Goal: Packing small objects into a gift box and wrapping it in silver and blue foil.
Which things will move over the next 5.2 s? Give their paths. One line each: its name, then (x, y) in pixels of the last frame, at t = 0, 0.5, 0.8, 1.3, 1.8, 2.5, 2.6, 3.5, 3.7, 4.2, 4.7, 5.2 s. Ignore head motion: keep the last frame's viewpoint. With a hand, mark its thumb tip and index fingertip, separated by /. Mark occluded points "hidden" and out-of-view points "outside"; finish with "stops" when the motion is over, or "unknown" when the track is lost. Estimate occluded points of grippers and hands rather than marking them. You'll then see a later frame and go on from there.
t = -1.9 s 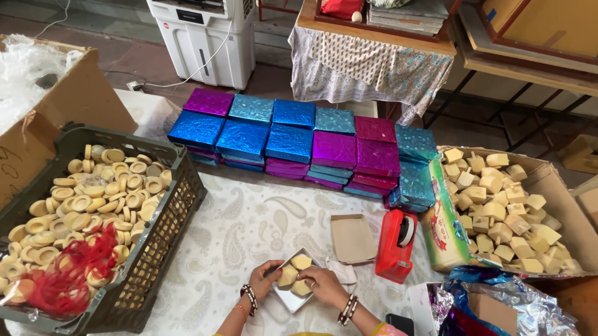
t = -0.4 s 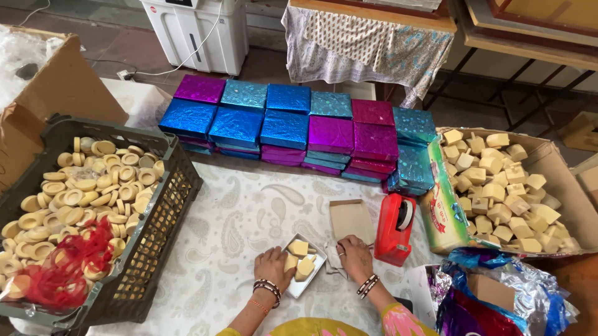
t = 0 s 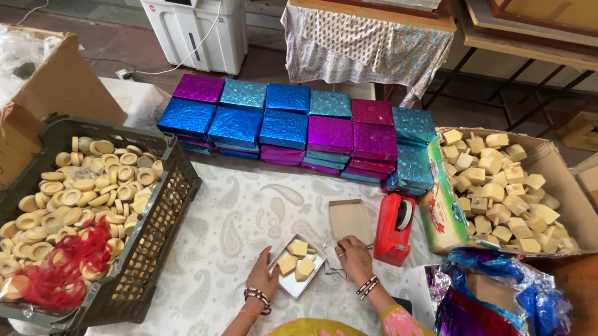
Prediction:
floral cream box lid: (350, 222) (347, 207) (318, 219) (304, 256) (301, 256) (296, 258) (296, 257) (295, 260) (296, 261) (296, 244) stops
left hand: (280, 267)/(272, 247) (274, 258)/(274, 247) (272, 245)/(275, 236) (282, 254)/(273, 236) (286, 258)/(280, 237) (280, 258)/(269, 240) (279, 256)/(269, 238) (282, 267)/(269, 243) (282, 270)/(268, 246) (282, 255)/(270, 233) (281, 253)/(273, 237) (282, 254)/(274, 239)
right hand: (337, 248)/(339, 243) (352, 229)/(351, 227) (354, 226)/(348, 226) (333, 238)/(326, 237) (321, 248)/(321, 242) (315, 246)/(318, 236) (315, 244)/(318, 234) (312, 262)/(320, 246) (312, 262)/(319, 247) (312, 254)/(316, 241) (316, 250)/(319, 239) (318, 252)/(319, 243)

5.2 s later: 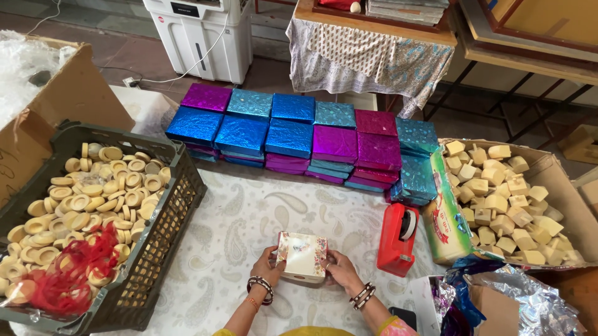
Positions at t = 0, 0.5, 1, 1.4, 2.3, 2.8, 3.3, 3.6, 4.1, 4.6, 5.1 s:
left hand: (285, 263)/(277, 248) (285, 264)/(277, 249) (286, 268)/(277, 253) (287, 264)/(276, 250) (285, 255)/(274, 240) (274, 257)/(267, 244) (268, 263)/(269, 255) (267, 264)/(267, 256) (269, 262)/(269, 256) (269, 264)/(270, 256) (279, 271)/(281, 263)
right hand: (321, 262)/(322, 253) (320, 270)/(322, 260) (322, 271)/(322, 260) (322, 272)/(322, 259) (323, 270)/(324, 255) (328, 265)/(328, 258) (330, 273)/(330, 266) (359, 266)/(356, 256) (394, 276)/(391, 267) (335, 308)/(340, 290) (335, 309)/(339, 290)

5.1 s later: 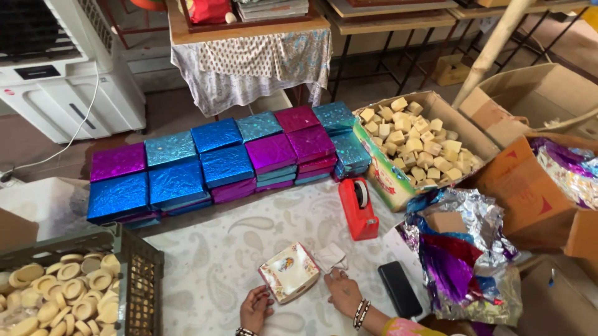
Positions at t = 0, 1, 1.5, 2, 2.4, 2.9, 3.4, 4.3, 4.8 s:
silver and blue foil sheet: hidden hidden hidden (459, 220) (459, 220) (456, 225) (440, 229) (433, 230) (429, 231)
brown rectangular block: (447, 224) (447, 224) (447, 224) (447, 224) (447, 224) (447, 224) (449, 233) (464, 225) (471, 224)
left hand: (266, 294)/(265, 285) (265, 299)/(265, 288) (262, 295)/(260, 284) (237, 287)/(231, 284) (340, 262)/(339, 251) (434, 250)/(434, 240) (426, 245)/(418, 248) (411, 239)/(406, 245) (399, 232)/(399, 236)
right hand: (331, 300)/(327, 281) (326, 305)/(323, 285) (368, 264)/(367, 254) (499, 251)/(498, 246) (443, 270)/(430, 253) (428, 281)/(429, 271) (449, 245)/(464, 228) (463, 236)/(472, 229) (478, 232)/(476, 230)

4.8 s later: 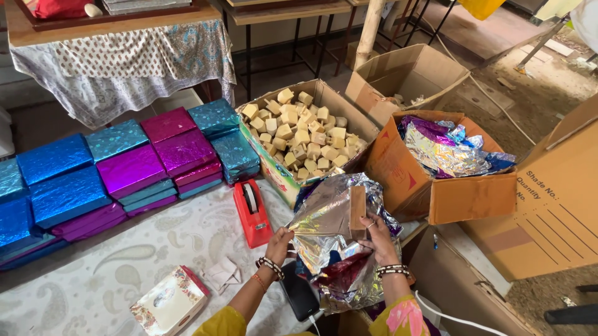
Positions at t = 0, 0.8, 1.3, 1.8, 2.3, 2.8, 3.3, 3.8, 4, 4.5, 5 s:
silver and blue foil sheet: (324, 224) (328, 217) (334, 235) (338, 246) (334, 259) (334, 275) (337, 294) (330, 308) (303, 282) (198, 295) (135, 330)
brown rectangular block: (358, 211) (369, 207) (354, 206) (329, 217) (323, 220) (322, 218) (322, 217) (321, 215) (323, 212) (324, 216) (325, 227)
left hand: (293, 230)/(293, 235) (324, 256)/(331, 252) (327, 275)/(332, 268) (328, 270)/(332, 266) (340, 288)/(343, 283) (343, 316)/(355, 313) (321, 332)/(331, 332) outside (253, 294)/(256, 292) (149, 299)/(148, 293) outside
right hand: (362, 218)/(366, 215) (375, 217)/(374, 211) (376, 221)/(367, 198) (328, 232)/(340, 212) (316, 240)/(336, 208) (315, 241)/(333, 206) (318, 241)/(334, 206) (320, 239)/(332, 206) (331, 234)/(333, 205) (323, 238)/(333, 206) (269, 237)/(275, 219)

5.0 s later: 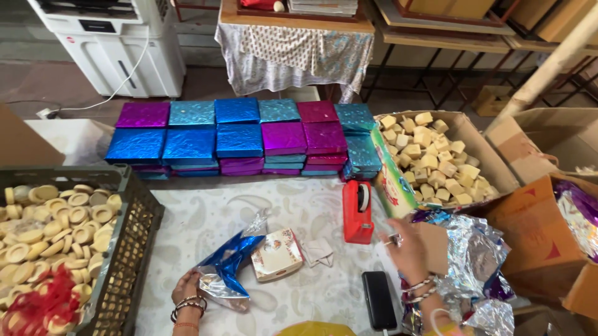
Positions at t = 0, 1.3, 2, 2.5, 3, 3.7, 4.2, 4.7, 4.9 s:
white gift box base: (278, 259) (278, 259) (270, 255) (268, 255) (302, 237) stops
floral cream box lid: (277, 254) (277, 254) (269, 250) (267, 252) (302, 234) stops
silver and blue foil sheet: (230, 263) (226, 261) (213, 267) (201, 267) (207, 265) (187, 254) (197, 257) (193, 256) (192, 255)
left hand: (197, 271)/(194, 267) (202, 277)/(197, 272) (189, 274)/(184, 268) (182, 270)/(178, 264) (199, 265)/(192, 256) (240, 272)/(240, 249) (237, 255)/(238, 234) (242, 278)/(243, 254) (241, 282)/(243, 258)
right hand: (379, 235)/(389, 222) (321, 273)/(321, 255) (272, 271)/(274, 245) (258, 279)/(252, 246) (283, 248)/(295, 219) (247, 285)/(242, 260) (259, 290)/(260, 268) (257, 289)/(257, 267) (262, 282)/(260, 263)

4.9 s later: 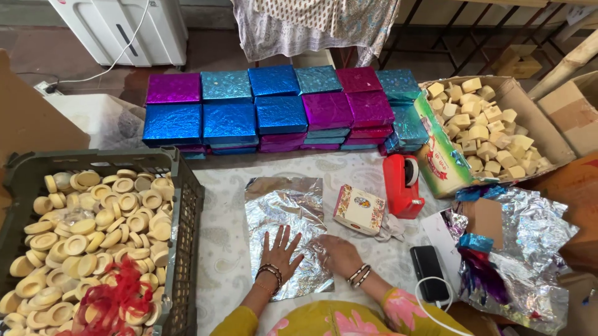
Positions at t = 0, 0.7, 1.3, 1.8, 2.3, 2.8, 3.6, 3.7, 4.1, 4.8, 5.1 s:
white gift box base: (359, 214) (354, 215) (350, 221) (362, 215) (325, 218) (290, 214) (292, 223) stops
floral cream box lid: (359, 209) (354, 211) (350, 216) (362, 211) (323, 216) (290, 221) (293, 228) stops
left hand: (301, 256)/(299, 233) (300, 257)/(298, 234) (299, 257)/(297, 234) (300, 257)/(296, 234) (308, 256)/(306, 233) (309, 257)/(305, 237) (317, 279)/(326, 272) (313, 277)/(321, 270) (292, 260)/(296, 253) (297, 274)/(300, 267) (297, 275)/(300, 267)
right hand: (321, 255)/(317, 238) (358, 206)/(368, 197) (357, 213)/(362, 219) (377, 212)/(372, 213) (333, 217)/(338, 208) (301, 224)/(297, 207) (308, 246)/(298, 232) (308, 247)/(298, 232) (310, 249)/(298, 233) (300, 246)/(297, 232) (290, 247)/(281, 216)

